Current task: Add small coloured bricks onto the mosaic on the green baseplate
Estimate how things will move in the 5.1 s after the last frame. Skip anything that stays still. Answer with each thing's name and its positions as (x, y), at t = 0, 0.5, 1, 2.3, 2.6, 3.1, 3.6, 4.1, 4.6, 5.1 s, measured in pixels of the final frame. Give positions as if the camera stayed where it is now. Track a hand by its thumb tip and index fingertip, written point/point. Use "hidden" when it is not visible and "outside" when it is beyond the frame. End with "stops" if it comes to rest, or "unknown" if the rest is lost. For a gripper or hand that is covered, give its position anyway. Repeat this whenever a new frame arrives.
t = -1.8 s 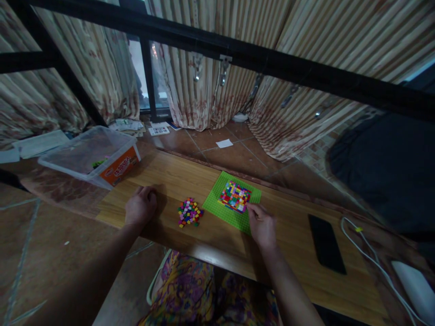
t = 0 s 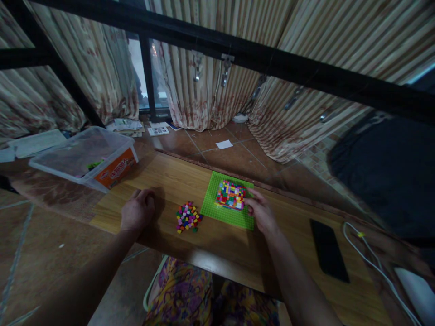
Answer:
right hand: (244, 199)/(245, 190) (242, 198)/(242, 193) (241, 196)/(241, 184) (236, 200)/(236, 186) (242, 206)/(243, 194) (243, 209)/(246, 198) (242, 209)/(246, 199) (250, 210)/(251, 201) (243, 208)/(246, 200) (242, 207)/(245, 199)

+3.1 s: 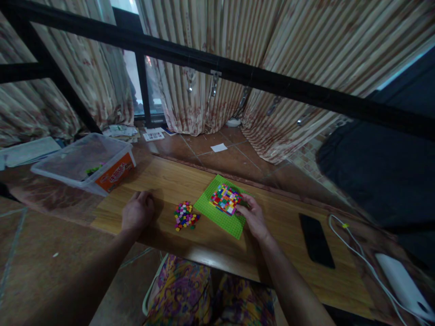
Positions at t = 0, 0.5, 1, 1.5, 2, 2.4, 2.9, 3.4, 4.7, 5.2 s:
right hand: (237, 206)/(239, 196) (236, 205)/(240, 197) (243, 206)/(244, 199) (236, 205)/(239, 198) (235, 204)/(239, 197) (228, 222)/(225, 217) (200, 220)/(195, 221) (214, 229)/(212, 234) (231, 203)/(233, 203) (231, 203)/(232, 204)

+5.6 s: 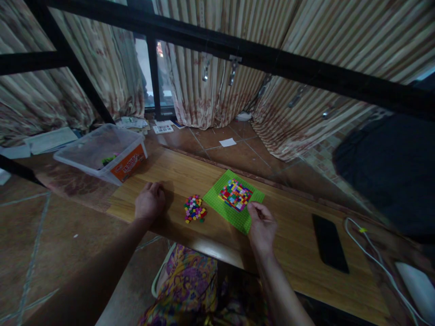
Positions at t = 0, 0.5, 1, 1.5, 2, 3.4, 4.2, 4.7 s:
right hand: (250, 205)/(249, 205) (244, 206)/(239, 201) (243, 207)/(237, 200) (231, 217)/(227, 211) (201, 223)/(200, 226) (244, 202)/(241, 201) (242, 199)/(238, 201) (249, 215)/(245, 214)

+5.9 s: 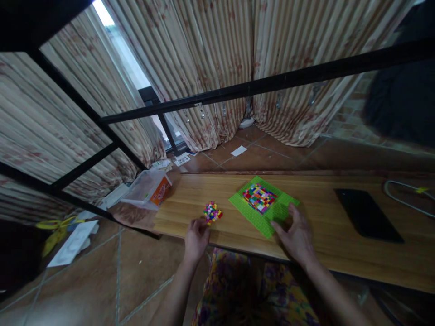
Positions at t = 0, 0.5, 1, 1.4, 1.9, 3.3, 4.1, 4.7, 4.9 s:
small blue brick: hidden hidden hidden hidden hidden hidden (259, 223) (253, 228) (251, 229)
left hand: (208, 228)/(208, 224) (209, 222)/(211, 220) (215, 220)/(217, 213) (222, 219)/(222, 211) (220, 218)/(220, 212) (220, 212)/(220, 211) (263, 227)/(260, 226) (258, 231)/(254, 229) (254, 231)/(251, 229)
right hand: (273, 221)/(291, 204) (276, 221)/(283, 207) (276, 221)/(278, 211) (277, 222)/(277, 214) (277, 222)/(276, 215) (277, 222)/(276, 215) (262, 227)/(260, 225) (266, 227)/(263, 225) (270, 214)/(266, 210)

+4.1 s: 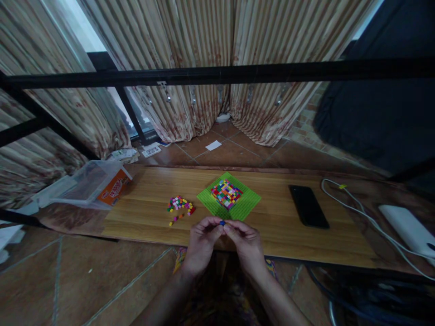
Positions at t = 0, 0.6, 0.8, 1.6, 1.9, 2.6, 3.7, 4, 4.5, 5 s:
small blue brick: (222, 223) (218, 228) (215, 228) (213, 228) (213, 228) (212, 225) (228, 207) (232, 203) (226, 204) hidden
left hand: (226, 227)/(224, 225) (222, 230)/(219, 227) (218, 230)/(216, 228) (214, 230)/(213, 229) (214, 231)/(213, 229) (214, 227)/(213, 226) (228, 212)/(227, 208) (226, 216)/(225, 209) (224, 218)/(227, 205) (226, 216)/(229, 202)
right hand: (225, 226)/(224, 224) (229, 225)/(227, 223) (235, 212)/(231, 208) (226, 200)/(222, 201) (228, 203)/(225, 200) (228, 204)/(223, 200) (233, 207)/(231, 207) (234, 204)/(233, 204) (229, 203)/(229, 205) (230, 203)/(228, 206)

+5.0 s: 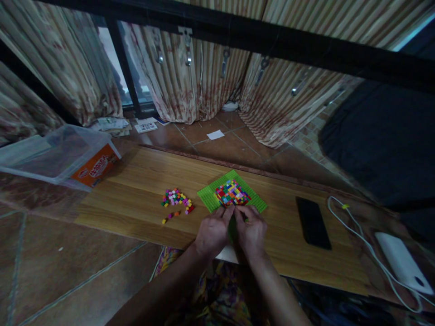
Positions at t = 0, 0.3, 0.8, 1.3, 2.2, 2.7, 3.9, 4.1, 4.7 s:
small red brick: hidden hidden (189, 212) (189, 210) (243, 216) (235, 209) (238, 208) (228, 223) (218, 238)
left hand: (230, 223)/(234, 207) (229, 222)/(235, 208) (195, 233)/(204, 212) (169, 220)/(172, 209) (177, 213)/(179, 204) (177, 213)/(181, 204) (173, 216)/(174, 205) (192, 230)/(194, 222) (218, 240)/(220, 245)
right hand: (237, 209)/(234, 211) (238, 209)/(234, 211) (223, 219)/(218, 214) (193, 211)/(188, 211) (245, 219)/(241, 217) (238, 213)/(232, 209) (241, 213)/(240, 209) (231, 226)/(230, 215) (221, 242)/(220, 234)

